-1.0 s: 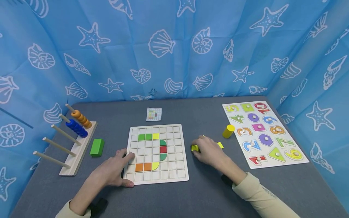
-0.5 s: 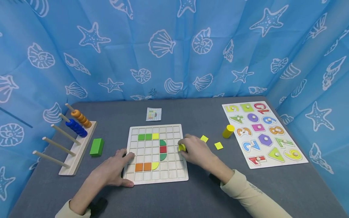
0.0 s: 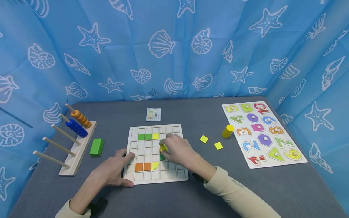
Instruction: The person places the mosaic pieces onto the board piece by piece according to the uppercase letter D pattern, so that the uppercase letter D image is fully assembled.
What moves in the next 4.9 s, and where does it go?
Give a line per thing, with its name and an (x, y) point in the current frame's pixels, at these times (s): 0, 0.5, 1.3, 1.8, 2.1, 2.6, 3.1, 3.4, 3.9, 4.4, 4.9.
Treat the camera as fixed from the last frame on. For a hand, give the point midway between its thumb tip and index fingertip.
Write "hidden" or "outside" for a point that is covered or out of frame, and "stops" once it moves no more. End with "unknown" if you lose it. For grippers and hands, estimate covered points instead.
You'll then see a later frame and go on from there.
yellow square mosaic tile: (164, 148) (149, 150) (139, 159) stops
right hand: (165, 149) (152, 151) (142, 160) (144, 159) (144, 160) (144, 159) (151, 152) (164, 147) (184, 142) (200, 140) (204, 140)

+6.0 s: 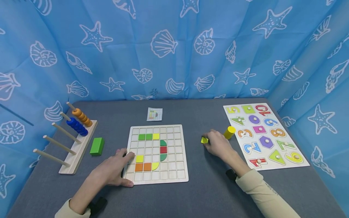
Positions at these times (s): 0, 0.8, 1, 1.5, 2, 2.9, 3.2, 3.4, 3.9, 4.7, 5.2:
yellow square mosaic tile: (204, 140) (200, 141) (197, 140) (184, 138) (169, 138) (144, 147) (140, 151) stops
right hand: (207, 141) (203, 141) (200, 141) (186, 139) (171, 140) (147, 148) (146, 151) (144, 151) (147, 153) (149, 147) (164, 147)

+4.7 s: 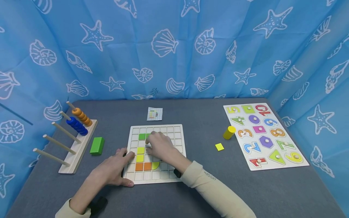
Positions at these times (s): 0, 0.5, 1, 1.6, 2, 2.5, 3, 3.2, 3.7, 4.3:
yellow square mosaic tile: (219, 147) (219, 147) (219, 147) (219, 147) (220, 147) (215, 146) (212, 146) (209, 146) (193, 143) (167, 141)
right hand: (150, 146) (165, 146) (187, 146) (215, 150) (221, 148) (216, 147) (214, 147) (211, 147) (195, 144) (169, 142)

